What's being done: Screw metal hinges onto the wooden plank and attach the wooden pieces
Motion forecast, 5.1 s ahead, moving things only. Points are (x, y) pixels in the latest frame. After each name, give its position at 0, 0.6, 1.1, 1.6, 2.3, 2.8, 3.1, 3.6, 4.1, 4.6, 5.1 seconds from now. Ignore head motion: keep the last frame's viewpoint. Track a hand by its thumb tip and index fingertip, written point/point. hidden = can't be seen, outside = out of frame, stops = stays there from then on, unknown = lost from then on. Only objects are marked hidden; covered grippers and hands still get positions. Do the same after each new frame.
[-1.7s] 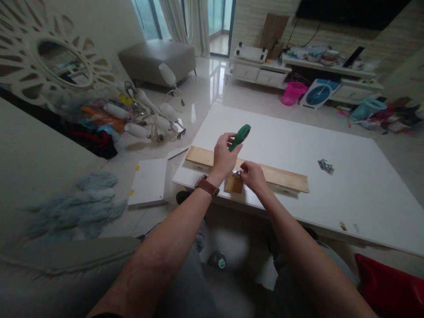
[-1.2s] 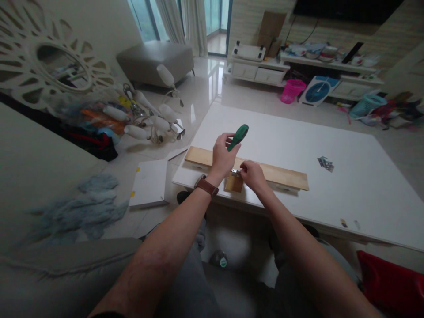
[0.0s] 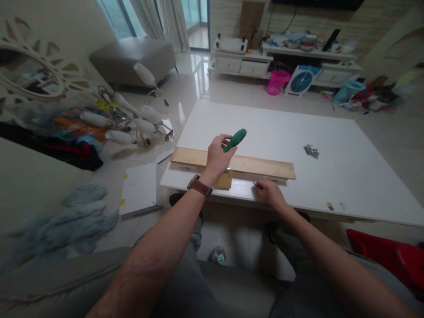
green-handled screwdriver: (234, 141) (253, 147) (304, 159) (292, 153) (236, 145) (231, 146) (232, 147) (232, 147) (234, 147) (229, 149) (229, 148)
left hand: (233, 148)/(234, 140) (252, 154)/(253, 146) (302, 168)/(303, 159) (283, 167)/(288, 155) (214, 181)/(210, 178) (218, 184)/(218, 180) stops
right hand: (257, 188)/(255, 189) (274, 172)/(274, 172) (302, 159)/(305, 158) (286, 152)/(294, 150) (233, 146)/(238, 140) (228, 146)/(233, 141) (229, 148)/(233, 142) (231, 149)/(232, 140) (233, 149)/(232, 141) (222, 152)/(227, 140) (226, 154)/(229, 140)

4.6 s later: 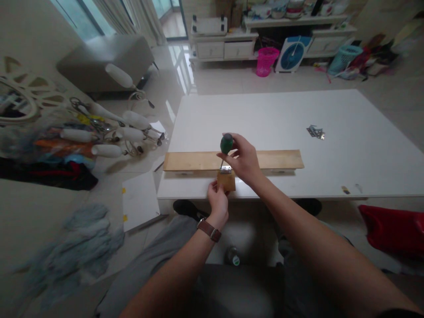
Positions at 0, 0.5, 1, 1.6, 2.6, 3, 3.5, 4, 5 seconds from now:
left hand: (221, 183)/(219, 181) (220, 183)/(219, 181) (221, 183)/(220, 181) (221, 184)/(220, 181) (217, 182)/(213, 177) (216, 176)/(213, 171) (221, 163)/(227, 157) (225, 160)/(228, 158) (221, 161)/(226, 159)

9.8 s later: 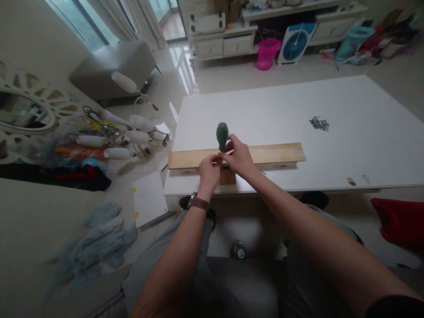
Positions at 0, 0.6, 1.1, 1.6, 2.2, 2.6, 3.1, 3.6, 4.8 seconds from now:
green-handled screwdriver: (222, 140) (220, 141) (219, 141) (221, 141) (219, 143) (219, 140) (226, 135) (242, 136) (237, 227)
left hand: (222, 158)/(225, 160) (221, 160)/(225, 160) (221, 160)/(225, 159) (221, 159)/(225, 158) (221, 159)/(225, 158) (222, 161)/(225, 158) (220, 164)/(225, 165) (220, 163)/(221, 166) (220, 163)/(220, 167)
right hand: (221, 154)/(221, 144) (222, 155)/(220, 144) (221, 154)/(221, 143) (220, 154)/(220, 145) (220, 155)/(220, 144) (223, 154)/(218, 144) (222, 149)/(222, 144) (238, 151)/(239, 146) (241, 221)/(237, 219)

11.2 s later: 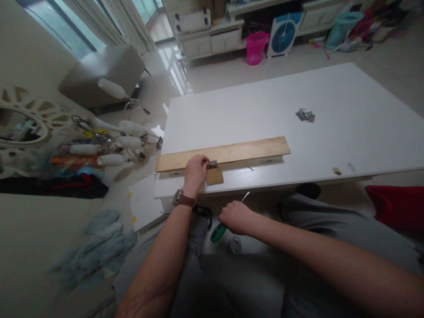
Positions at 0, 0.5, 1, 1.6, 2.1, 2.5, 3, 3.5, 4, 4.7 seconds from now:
green-handled screwdriver: (222, 228) (220, 208) (220, 205) stops
right hand: (226, 221)/(225, 223) (224, 202)/(224, 204) (225, 200)/(224, 202) (224, 200)/(223, 201) stops

